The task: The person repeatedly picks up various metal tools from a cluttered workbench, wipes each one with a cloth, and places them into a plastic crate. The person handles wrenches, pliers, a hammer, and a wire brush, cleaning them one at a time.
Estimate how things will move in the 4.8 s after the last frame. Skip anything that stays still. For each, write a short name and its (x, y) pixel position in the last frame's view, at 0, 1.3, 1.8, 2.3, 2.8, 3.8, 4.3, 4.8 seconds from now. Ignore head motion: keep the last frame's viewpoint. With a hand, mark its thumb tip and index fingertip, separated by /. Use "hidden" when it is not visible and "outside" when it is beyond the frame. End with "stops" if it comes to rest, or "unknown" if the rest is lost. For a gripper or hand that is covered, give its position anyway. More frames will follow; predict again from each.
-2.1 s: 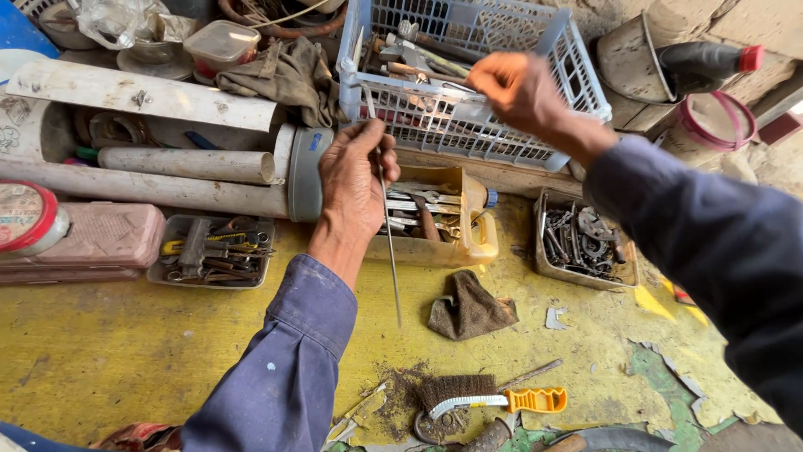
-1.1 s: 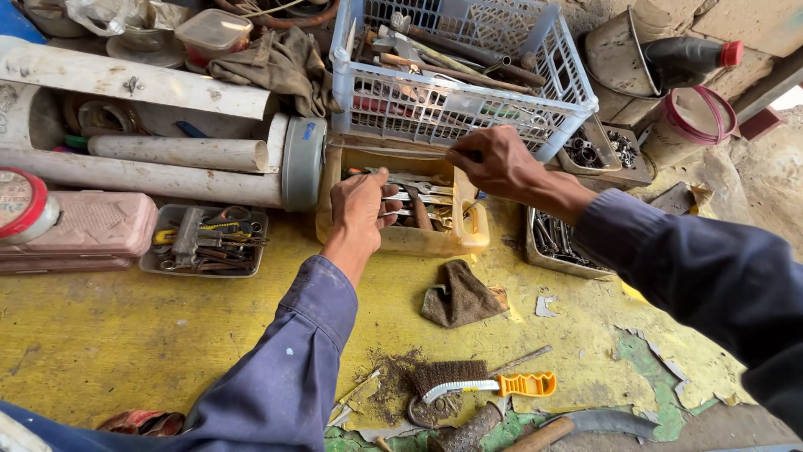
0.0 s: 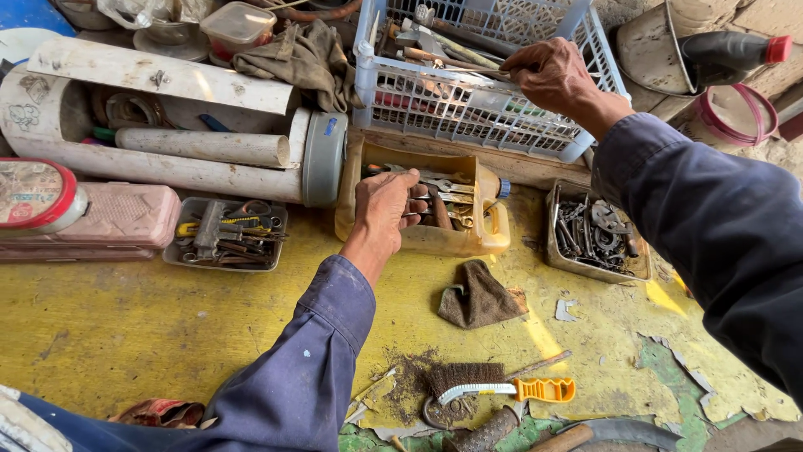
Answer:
small brown cloth: (479, 299) (500, 301) (556, 283) (553, 278) (554, 279) (559, 277) (525, 212) (516, 225)
wire brush with yellow handle: (502, 387) (502, 387) (539, 366) (533, 364) (531, 365) (524, 343) (479, 214) (465, 192)
left hand: (414, 175)/(417, 178) (482, 337)/(473, 322) (512, 379)/(521, 369) (507, 371)/(520, 350) (513, 375)/(520, 359) (502, 353)/(508, 334) (479, 180)/(475, 179) (461, 162)/(458, 156)
right hand: (523, 70)/(504, 68) (492, 300)/(479, 284) (539, 276)/(536, 253) (553, 274)/(538, 268) (549, 273)/(537, 266) (556, 267)/(534, 255) (518, 191)/(506, 189) (484, 209)/(474, 202)

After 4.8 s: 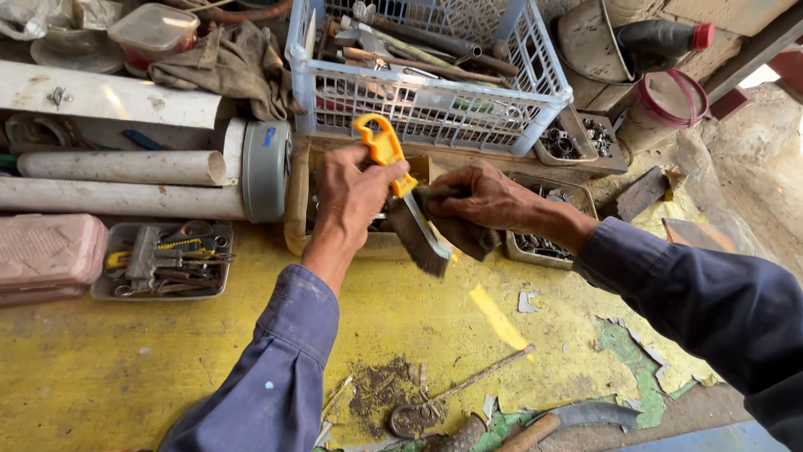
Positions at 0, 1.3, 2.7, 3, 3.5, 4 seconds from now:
small brown cloth: (462, 223) (467, 298) (486, 264) (524, 249) (518, 325) (485, 336)
wire brush with yellow handle: (405, 196) outside hidden hidden hidden hidden
metal rod with hooked end: (462, 384) (462, 384) (462, 384) (462, 384) (467, 368) (459, 323)
left hand: (403, 163)/(399, 157) outside outside (492, 121)/(482, 121) (447, 390)/(446, 382) (468, 348)/(467, 349)
right hand: (432, 209)/(422, 202) (451, 294)/(442, 290) (474, 264)/(467, 263) (498, 240)/(502, 223) (497, 325)/(501, 320) (490, 351)/(485, 349)

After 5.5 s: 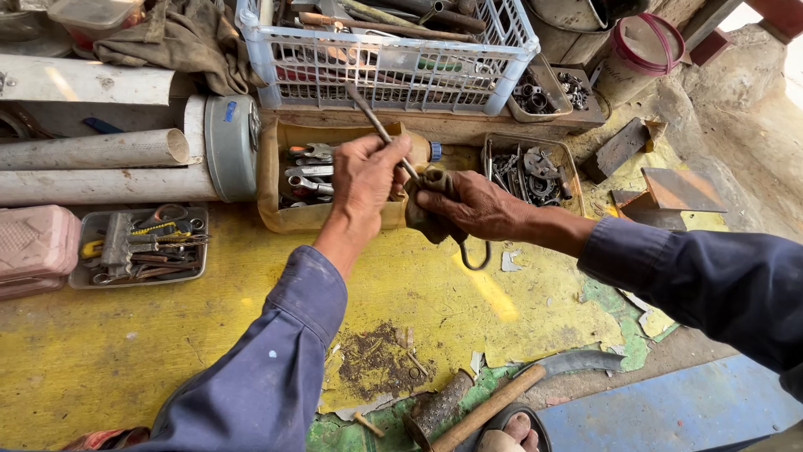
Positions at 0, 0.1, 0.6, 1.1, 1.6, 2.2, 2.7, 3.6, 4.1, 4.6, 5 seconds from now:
small brown cloth: (430, 211) (435, 216) (428, 215) (448, 188) (458, 180) (445, 169) (444, 178) (469, 73) (445, 13) (459, 73) (469, 121)
metal rod with hooked end: (412, 173) (404, 168) (359, 158) (361, 146) (370, 123) (391, 144) (392, 139) (393, 56) hidden hidden hidden
rusty flanged tool handle: (439, 408) (439, 408) (439, 408) (439, 408) (439, 408) (439, 408) (439, 408) (439, 408) (439, 408) (441, 401) (450, 283)
left hand: (407, 142)/(404, 156) (394, 132)/(388, 148) (338, 109)/(334, 126) (347, 112)/(345, 125) (392, 119)/(399, 133) (418, 147)/(414, 159) (377, 113)/(372, 146) (277, 86)/(291, 96) (375, 150)/(377, 158) (459, 403)/(445, 375) (461, 274)/(456, 280)
right hand: (425, 203)/(431, 215) (426, 209)/(429, 219) (427, 216)/(438, 216) (440, 180)/(429, 190) (462, 138)/(462, 177) (447, 140)/(427, 154) (428, 166)/(423, 178) (457, 80)/(457, 73) (431, 32)/(436, 10) (470, 60)/(471, 56) (461, 116)/(457, 110)

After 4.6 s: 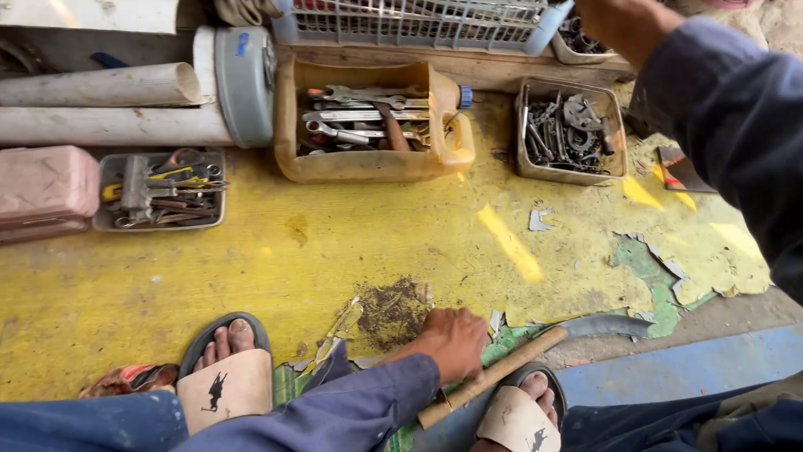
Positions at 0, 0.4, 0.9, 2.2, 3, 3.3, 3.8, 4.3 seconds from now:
small brown cloth: (506, 6) (513, 67) (485, 87) (454, 91) (472, 71) (488, 103) (485, 101) (481, 109)
rusty flanged tool handle: (454, 360) (475, 251) (452, 176) (437, 107) (407, 134) (407, 80) (407, 85) (407, 96)
left hand: (475, 372)/(463, 343) (489, 243)/(482, 248) (412, 119)/(455, 162) (448, 100)/(447, 94) (419, 73)/(445, 89) (381, 22)/(432, 16) (378, 30)/(431, 26) (382, 42)/(421, 49)
right hand: outside (505, 60)/(499, 53) (464, 73)/(471, 112) (436, 93)/(425, 110) (469, 12)/(446, 43) (466, 84)/(458, 80) (448, 86)/(436, 50) (449, 95)/(434, 62)

